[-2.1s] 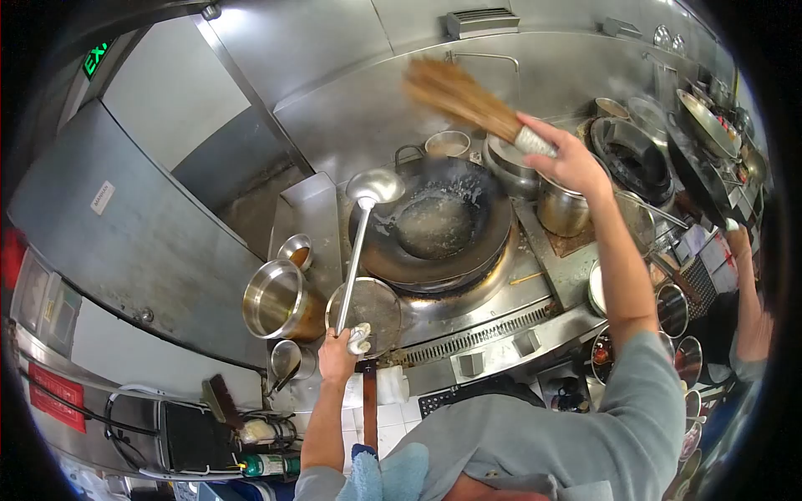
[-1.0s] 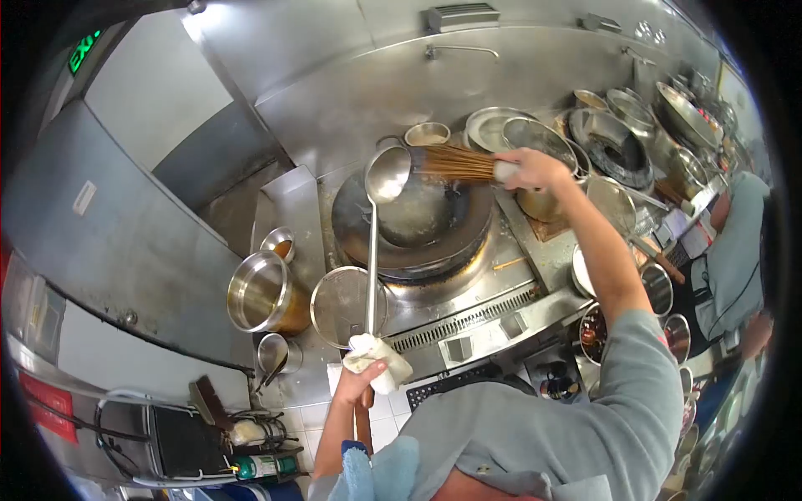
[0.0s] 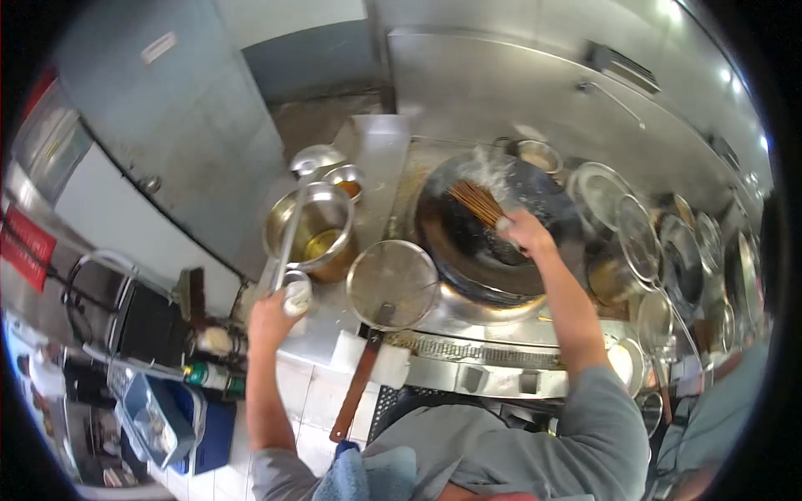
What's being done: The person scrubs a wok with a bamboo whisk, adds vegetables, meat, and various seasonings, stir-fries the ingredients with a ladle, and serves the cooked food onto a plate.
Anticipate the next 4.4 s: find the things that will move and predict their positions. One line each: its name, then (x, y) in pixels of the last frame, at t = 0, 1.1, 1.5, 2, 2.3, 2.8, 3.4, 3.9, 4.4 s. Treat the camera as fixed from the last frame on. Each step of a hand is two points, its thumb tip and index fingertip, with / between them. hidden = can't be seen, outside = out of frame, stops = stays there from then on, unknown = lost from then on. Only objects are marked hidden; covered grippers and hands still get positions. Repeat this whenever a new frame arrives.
bamboo wok whisk: (484, 208) (549, 213) (564, 220) (522, 195) (541, 176) (519, 157) (491, 241) (591, 235) (570, 340)
white cloth: (297, 296) (522, 322) (518, 320) (514, 326) (514, 324) (511, 323) (462, 329) (488, 296) (446, 282)
left hand: (304, 312)/(287, 296) (514, 337)/(514, 320) (509, 336)/(510, 317) (514, 334)/(512, 315) (511, 336)/(509, 315) (509, 337)/(509, 315) (455, 308)/(469, 309) (489, 275)/(497, 285) (451, 272)/(453, 269)
right hand: (508, 239)/(507, 223) (571, 226)/(572, 227) (576, 241)/(576, 232) (533, 227)/(535, 209) (557, 211)/(555, 188) (523, 191)/(526, 176) (517, 267)/(506, 242) (601, 293)/(614, 257) (553, 392)/(569, 370)

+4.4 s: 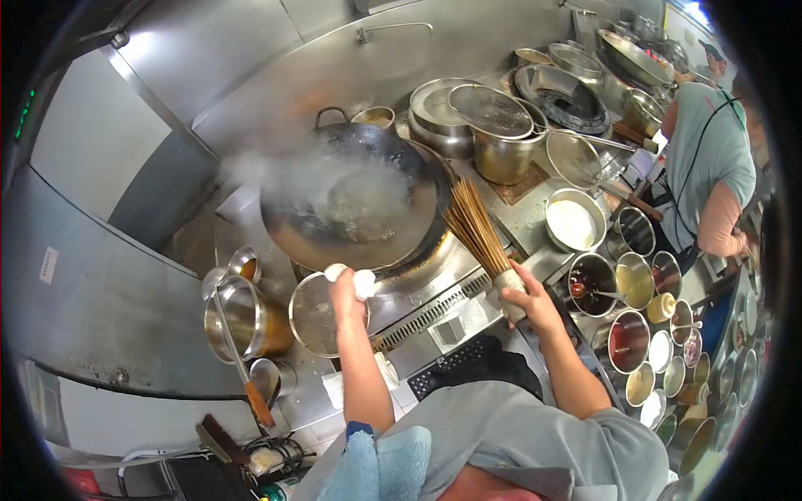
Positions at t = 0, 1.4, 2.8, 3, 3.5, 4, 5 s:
bamboo wok whisk: (482, 240) (366, 153) (496, 239) (498, 245) (488, 236) (506, 251) (493, 248)
white cloth: (356, 281) (383, 306) (391, 274) (395, 268) (385, 267) (376, 349) outside
black wok: (350, 198) (349, 184) (366, 193) (372, 203) (373, 193) (382, 193) (377, 184)
left hand: (351, 270)/(352, 267) (388, 297)/(357, 295) (380, 263)/(387, 264) (380, 256)/(384, 256) (389, 257)/(392, 262) (394, 268)/(391, 254) outside/(352, 481)
right hand: (504, 293)/(508, 263) (426, 199)/(420, 163) (520, 273)/(522, 253) (519, 281)/(522, 255) (519, 274)/(531, 248) (510, 315)/(527, 278) (241, 388)/(251, 391)

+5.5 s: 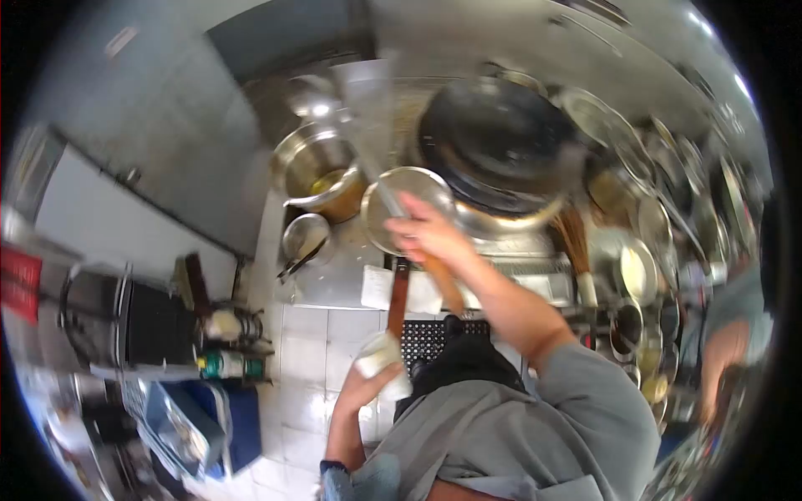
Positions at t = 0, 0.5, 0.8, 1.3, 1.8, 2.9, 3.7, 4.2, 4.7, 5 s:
steel ladle with wooden handle: (381, 188) (341, 141) (334, 144) (438, 159) (594, 179) hidden hidden hidden outside (675, 452)
white cloth: (382, 363) (466, 287) (455, 286) (456, 288) (460, 285) hidden hidden (459, 295) stops
small steel bowl: outside outside outside outside outside outside outside outside (565, 424) (606, 368)
sliced carrots and mixed vegetables: outside outside outside outside outside outside outside outside (563, 427) (605, 369)
left hand: (400, 367)/(392, 346) (472, 293)/(452, 281) (468, 297)/(446, 273) (465, 298)/(455, 273) (478, 300)/(459, 268) (559, 371)/(559, 364) outside outside (558, 416)/(563, 410) (592, 366)/(595, 360)
right hand: (388, 224)/(382, 208) (357, 165)/(368, 163) (344, 154)/(352, 152) (477, 167)/(468, 177) (581, 212)/(576, 186) (612, 466)/(616, 430) outside outside outside outside/(602, 482)

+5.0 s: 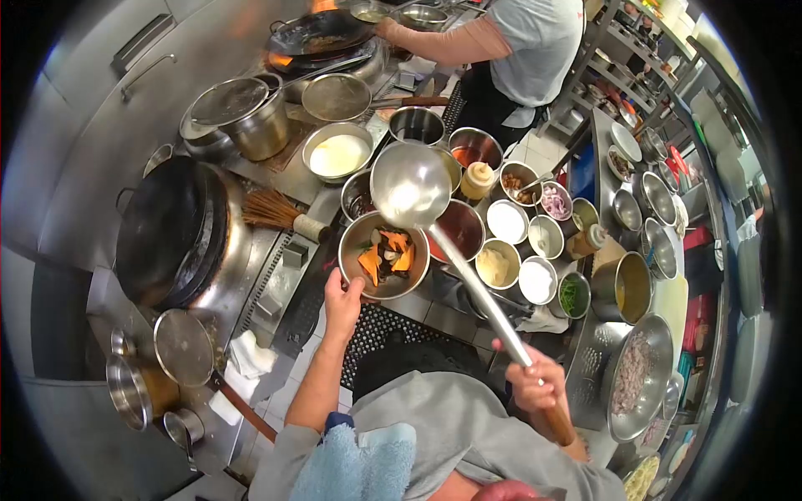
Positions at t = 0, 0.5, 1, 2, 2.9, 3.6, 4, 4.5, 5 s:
steel ladle with wooden handle: (476, 288) (534, 193) (542, 181) (244, 176) (218, 224) (367, 343) (553, 471) (600, 470) (543, 408)
small steel bowl: (383, 256) (369, 273) (366, 276) (124, 277) (122, 227) (317, 283) (592, 456) (622, 465) (617, 453)
sliced carrots and mixed vegetables: (386, 256) (373, 271) (368, 275) (126, 282) (176, 235) stops
left hand: (361, 279)/(359, 270) (356, 294)/(351, 285) (360, 300)/(352, 289) (120, 297)/(121, 300) (126, 241)/(118, 237) (376, 335)/(380, 329) (586, 446)/(587, 444) (610, 468)/(608, 467) (520, 437)/(530, 395)
right hand: (535, 369)/(499, 345) (545, 223)/(540, 207) (561, 212)/(548, 199) (287, 188)/(273, 180) (259, 266)/(242, 237) (371, 405)/(344, 358) outside/(528, 475) outside/(576, 475) (545, 449)/(528, 432)

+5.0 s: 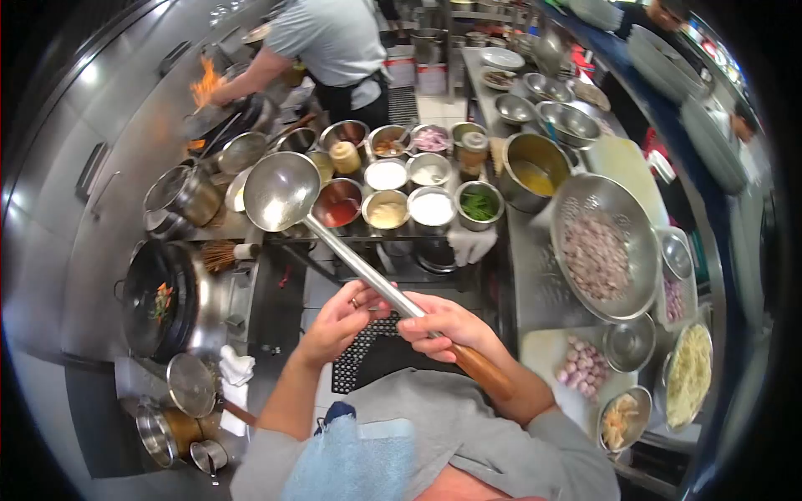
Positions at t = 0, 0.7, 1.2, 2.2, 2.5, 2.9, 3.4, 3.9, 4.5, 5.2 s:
steel ladle with wooden handle: (370, 276) (190, 309) (196, 264) (246, 318) (271, 277) (302, 243) (288, 249) (291, 240) (308, 225) (314, 218)
pinch of garlic slices: hidden hidden hidden hidden (461, 118) (345, 171) (311, 192) (308, 185) (331, 174) (339, 169)
left hand: (366, 314)/(378, 277) (196, 353)/(200, 340) (227, 311)/(206, 310) (251, 372)/(236, 349) (262, 314)/(264, 308) (290, 273)/(306, 257) (273, 297)/(283, 283) (283, 284)/(289, 271) (297, 270)/(304, 259) (300, 259)/(309, 247)
right hand: (407, 323)/(383, 311) (444, 128)/(440, 125) (473, 144)/(463, 141) (474, 145)/(471, 145) (462, 117)/(456, 116) (354, 167)/(340, 167) (405, 138)/(404, 140) (405, 129)/(401, 129) (398, 140)/(400, 141) (405, 145)/(400, 148)

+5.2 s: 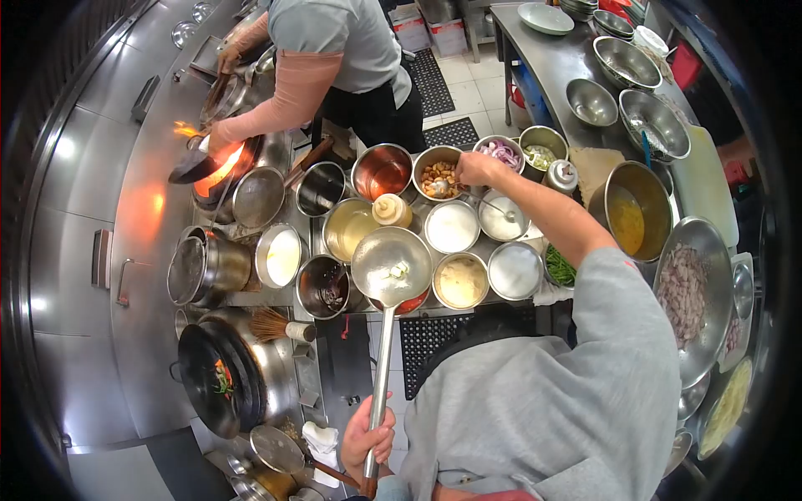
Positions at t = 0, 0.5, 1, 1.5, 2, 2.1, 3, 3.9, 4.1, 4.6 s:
steel ladle with wooden handle: (383, 357) (385, 350) (390, 352) (394, 350) (404, 327) (403, 329) (246, 438) (216, 442) (211, 437) (194, 363)
metal spoon: (446, 185) (448, 178) (444, 179) (449, 181) (445, 191) (450, 177) hidden (421, 228) stops
pinch of garlic slices: (397, 272) (403, 265) (411, 263) (417, 259) (423, 241) (423, 241) hidden hidden hidden hidden
golden fried pieces: hidden hidden hidden (436, 182) (432, 230) (429, 231) hidden hidden hidden hidden
left hand: (386, 430)/(387, 394) (387, 418)/(389, 384) (392, 414)/(395, 382) (397, 410)/(400, 374) (408, 380)/(414, 347) (405, 384)/(411, 351) (255, 442)/(241, 436) (229, 438)/(213, 443) (235, 432)/(215, 441) (247, 423)/(244, 417)
right hand: (465, 176)/(458, 177) (469, 178)/(462, 176) (456, 179)/(459, 177) (471, 178)/(462, 177) (482, 188)/(471, 182) (481, 181)/(470, 174) (387, 343)/(381, 333) (420, 404)/(417, 392) (323, 454)/(296, 432) (256, 399)/(251, 387)

